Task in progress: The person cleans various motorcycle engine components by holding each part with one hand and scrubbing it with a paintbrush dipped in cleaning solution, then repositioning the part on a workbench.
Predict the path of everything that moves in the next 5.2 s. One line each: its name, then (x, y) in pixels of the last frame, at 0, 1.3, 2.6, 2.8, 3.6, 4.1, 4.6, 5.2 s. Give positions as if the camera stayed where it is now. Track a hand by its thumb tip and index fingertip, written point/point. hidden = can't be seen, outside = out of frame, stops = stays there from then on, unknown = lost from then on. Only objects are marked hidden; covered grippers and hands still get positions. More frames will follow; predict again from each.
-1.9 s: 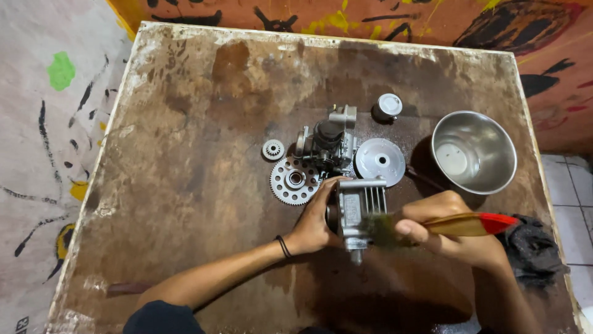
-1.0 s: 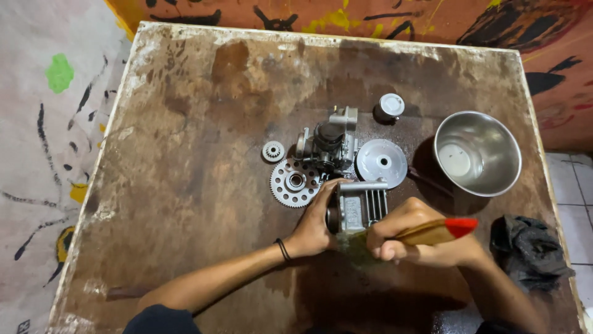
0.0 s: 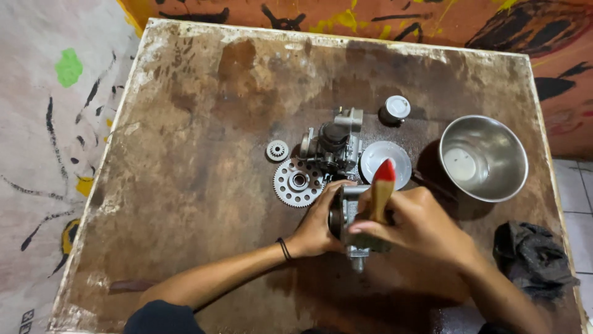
wooden paintbrush with red tip: (378, 208) (378, 194) (365, 209) (382, 202) (388, 206) (379, 208) (361, 222) (362, 257)
left hand: (354, 245)/(352, 184) (355, 244)/(354, 185) (356, 244)/(353, 187) (355, 247)/(353, 186) (356, 247)/(352, 186) (355, 245)/(353, 188) (356, 242)/(355, 187) (359, 234)/(349, 182)
right hand: (356, 233)/(364, 213) (352, 215)/(363, 198) (344, 228)/(357, 213) (367, 222)/(377, 204) (370, 226)/(391, 209) (362, 226)/(376, 211) (337, 241)/(356, 231) (342, 256)/(356, 244)

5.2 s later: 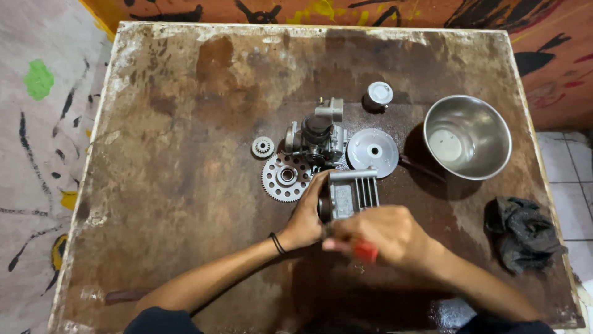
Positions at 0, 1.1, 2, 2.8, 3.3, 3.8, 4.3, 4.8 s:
wooden paintbrush with red tip: (350, 245) (398, 188) (345, 185) (370, 185) (366, 191) (534, 91) (490, 108) (525, 116)
right hand: (330, 246)/(344, 233) (372, 188)/(385, 181) (326, 201)/(337, 186) (353, 206)/(363, 187) (355, 213)/(364, 199) (519, 94)/(524, 90) (479, 113)/(494, 111) (511, 115)/(528, 111)

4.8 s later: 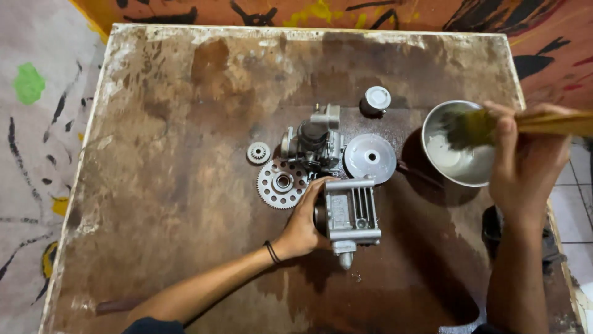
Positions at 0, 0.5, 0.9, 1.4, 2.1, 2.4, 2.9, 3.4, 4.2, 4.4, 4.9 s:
wooden paintbrush with red tip: (519, 125) (359, 237) (371, 221) (366, 203) (358, 201) (333, 227) (324, 221) (358, 215) (355, 244) (367, 251) (374, 222)
right hand: (505, 123)/(521, 120) (340, 251)/(337, 227) (358, 246)/(360, 215) (350, 211)/(346, 192) (353, 206)/(348, 185) (336, 219)/(326, 199) (318, 210)/(316, 199) (338, 206)/(347, 193) (339, 241)/(340, 224) (343, 243)/(346, 229) (348, 229)/(350, 212)

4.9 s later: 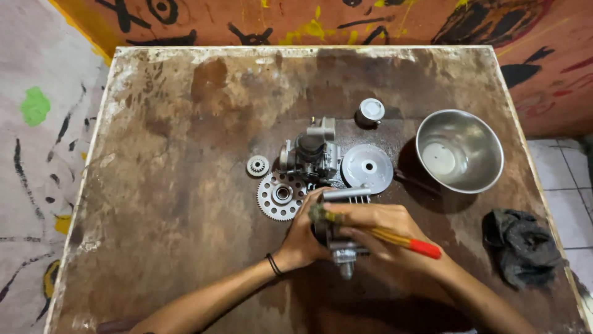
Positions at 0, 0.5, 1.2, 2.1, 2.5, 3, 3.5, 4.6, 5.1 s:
wooden paintbrush with red tip: (372, 231) (375, 238) (383, 223) (381, 219) (383, 233) (379, 214) (379, 243) (383, 235) (384, 250)
left hand: (345, 252)/(334, 193) (339, 251)/(332, 192) (339, 255)/(327, 191) (341, 252)/(328, 190) (343, 246)/(332, 191) (341, 255)/(336, 194) (342, 235)/(331, 191) (340, 247)/(336, 196) (338, 231)/(335, 195)
right hand: (348, 238)/(348, 222) (362, 241)/(346, 228) (369, 234)/(354, 226) (371, 234)/(357, 229) (372, 241)/(354, 234) (365, 234)/(352, 234) (369, 251)/(354, 245) (370, 251)/(358, 246) (373, 262)/(364, 253)

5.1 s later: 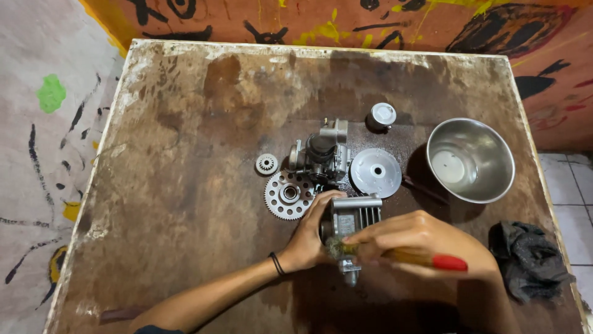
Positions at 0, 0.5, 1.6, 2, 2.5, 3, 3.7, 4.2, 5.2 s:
wooden paintbrush with red tip: (394, 254) (392, 257) (395, 223) (388, 225) (401, 202) (354, 175) (370, 151) (419, 169) (439, 297)
finned metal engine cylinder block: (353, 229) (353, 227) (352, 229) (350, 230) (351, 228) (354, 228) (355, 241) (355, 231) (350, 243)
left hand: (345, 234)/(343, 197) (350, 255)/(340, 196) (350, 252)/(340, 194) (348, 253)/(339, 195) (344, 252)/(335, 195) (342, 256)/(328, 193) (348, 257)/(340, 200) (328, 237)/(356, 194) (330, 238)/(367, 226)
right hand: (382, 266)/(373, 256) (385, 278)/(374, 268) (378, 241)/(377, 228) (378, 235)/(375, 224) (377, 218)/(373, 203) (335, 190)/(341, 174) (360, 163)/(355, 160) (401, 172)/(400, 170) (399, 279)/(415, 276)

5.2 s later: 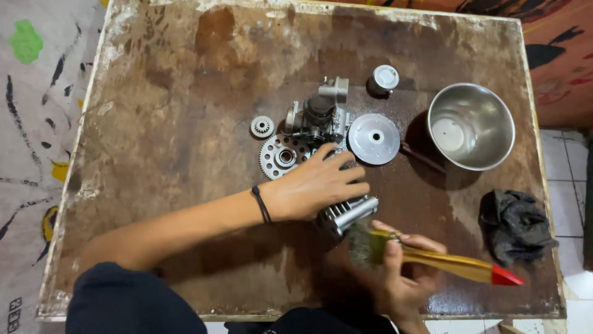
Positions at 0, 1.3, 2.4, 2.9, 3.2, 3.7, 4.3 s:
wooden paintbrush with red tip: (431, 259) (347, 111) (411, 112) (386, 161) (355, 171) (384, 169) (356, 198)
finned metal engine cylinder block: (345, 206) (341, 201) (347, 157) (343, 156) (342, 158) (350, 161) (349, 158)
metal carburetor: (318, 114) (317, 114) (336, 44) stops
left hand: (325, 201)/(363, 189) (332, 190)/(343, 170) (342, 147)/(351, 118) (338, 148)/(346, 120) (341, 153)/(347, 120) stops
right hand: (392, 242)/(409, 239) (328, 142)/(349, 115) (394, 121)/(387, 105) (358, 168)/(354, 144) (343, 156)/(334, 133) (353, 161)/(353, 140) (351, 179)/(339, 159)

